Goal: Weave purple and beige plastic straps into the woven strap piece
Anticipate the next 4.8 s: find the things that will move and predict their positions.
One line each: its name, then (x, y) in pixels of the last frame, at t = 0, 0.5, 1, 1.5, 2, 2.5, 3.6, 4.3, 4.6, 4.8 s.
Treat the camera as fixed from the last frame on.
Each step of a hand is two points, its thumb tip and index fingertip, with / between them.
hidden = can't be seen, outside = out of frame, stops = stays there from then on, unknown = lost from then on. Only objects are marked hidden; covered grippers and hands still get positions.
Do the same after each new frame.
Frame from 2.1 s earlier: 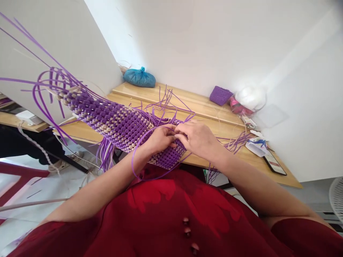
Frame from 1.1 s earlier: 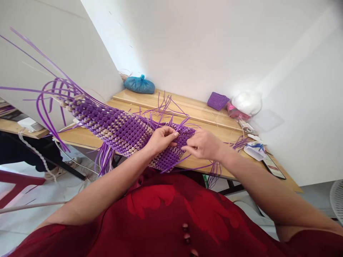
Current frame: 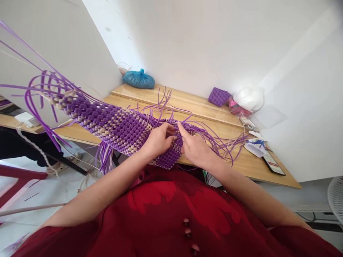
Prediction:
purple plastic strap: (180, 143) (175, 149) (181, 134) (180, 141) (180, 127) (181, 135) (181, 140) (160, 163) (186, 137) (183, 137)
left hand: (177, 138)/(176, 133) (179, 137)/(175, 140) (177, 139)/(176, 140) (177, 138)/(176, 138) (176, 139)/(177, 134) (178, 138)/(179, 137) (181, 137)/(178, 139) stops
right hand: (185, 141)/(179, 123) (177, 146)/(174, 123) (185, 135)/(180, 131) (183, 143)/(186, 146) (184, 128)/(182, 129) (187, 138)/(189, 137) (183, 144)/(184, 152) (161, 178)/(159, 172) (192, 143)/(186, 138) (187, 138)/(189, 141)

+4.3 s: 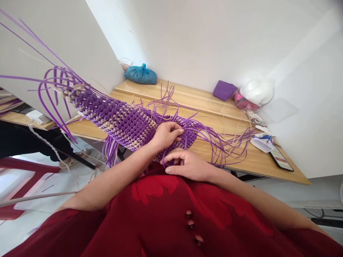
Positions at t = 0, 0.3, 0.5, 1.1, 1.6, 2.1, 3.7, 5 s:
purple plastic strap: (164, 157) (190, 131) (187, 132) (185, 128) (188, 131) (184, 142) (188, 75) (178, 128)
right hand: (166, 171)/(163, 166) (196, 137)/(190, 132) (191, 132)/(193, 135) (190, 127)/(193, 130) (193, 138)/(195, 138) (188, 151)/(187, 153) (197, 42)/(195, 81) (183, 126)/(179, 130)

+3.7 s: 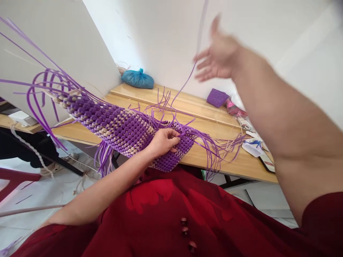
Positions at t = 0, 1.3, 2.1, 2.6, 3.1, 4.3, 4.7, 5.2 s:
purple and beige woven strap piece: (123, 131) (124, 129) (124, 129) (122, 130) (122, 131) (123, 130) (122, 129) (131, 130)
purple plastic strap: (186, 83) (176, 134) (180, 134) (174, 145) (174, 141) (179, 132) (175, 137) (169, 142)
left hand: (182, 139)/(181, 139) (184, 134)/(177, 137) (184, 134)/(178, 136) (179, 132)/(177, 135) (178, 132)/(176, 132) (183, 133)/(173, 132) (182, 134)/(175, 132) (179, 132)/(173, 131)
right hand: (196, 53)/(193, 88) (181, 132)/(177, 135) (185, 135)/(183, 138) (176, 153)/(175, 152) (178, 143)/(175, 141) (182, 135)/(178, 135) (172, 143)/(170, 142) (164, 153)/(166, 156)

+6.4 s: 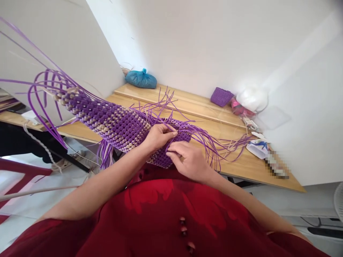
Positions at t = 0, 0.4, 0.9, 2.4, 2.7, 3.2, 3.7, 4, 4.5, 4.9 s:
purple plastic strap: (169, 144) (173, 140) (196, 111) (179, 128) (177, 129) (177, 130) (173, 129) (175, 128) (171, 129) (176, 128)
right hand: (171, 152)/(168, 152) (181, 128)/(180, 132) (220, 95)/(217, 94) (185, 129)/(183, 130) (183, 130)/(180, 133) (183, 130)/(181, 133) (181, 131)/(180, 135) (184, 130)/(180, 133) (181, 130)/(180, 134) (183, 129)/(178, 131)

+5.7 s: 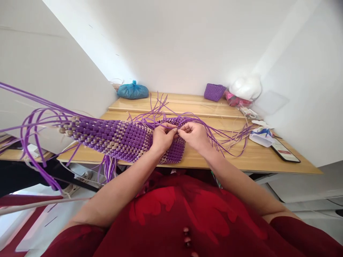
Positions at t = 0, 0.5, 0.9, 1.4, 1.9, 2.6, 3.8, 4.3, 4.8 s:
purple plastic strap: (177, 129) (177, 132) (177, 133) (176, 135) (178, 138) (178, 138) (176, 140) (178, 136) (187, 112)
left hand: (179, 129)/(176, 129) (179, 131)/(176, 131) (180, 132)/(175, 132) (178, 132)/(174, 132) (176, 138)/(178, 133) (180, 137)/(179, 133) stops
right hand: (179, 132)/(180, 134) (179, 135)/(181, 138) (178, 136)/(180, 139) (178, 140)/(179, 144) (179, 140)/(180, 145) (178, 141)/(180, 147) (173, 145)/(177, 150) (183, 134)/(181, 132) (194, 95)/(195, 97)

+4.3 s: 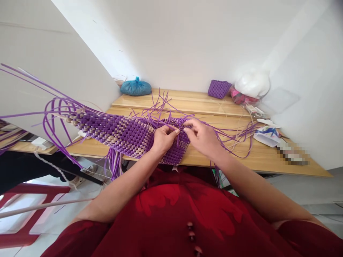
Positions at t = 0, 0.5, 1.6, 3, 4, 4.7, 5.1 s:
purple plastic strap: (179, 134) (188, 110) (174, 127) (188, 152) (190, 176) (190, 176) (182, 127)
left hand: (180, 130)/(178, 132) (181, 132)/(178, 133) (180, 133)/(175, 129) (182, 135)/(179, 133) (183, 137)/(177, 133) (181, 131)/(177, 133) (181, 136)/(177, 133)
right hand: (183, 132)/(182, 130) (196, 92)/(197, 94) (176, 128)/(180, 130) (181, 131)/(182, 133) (185, 129)/(186, 130) (188, 129)/(187, 130) (185, 129)/(185, 128)

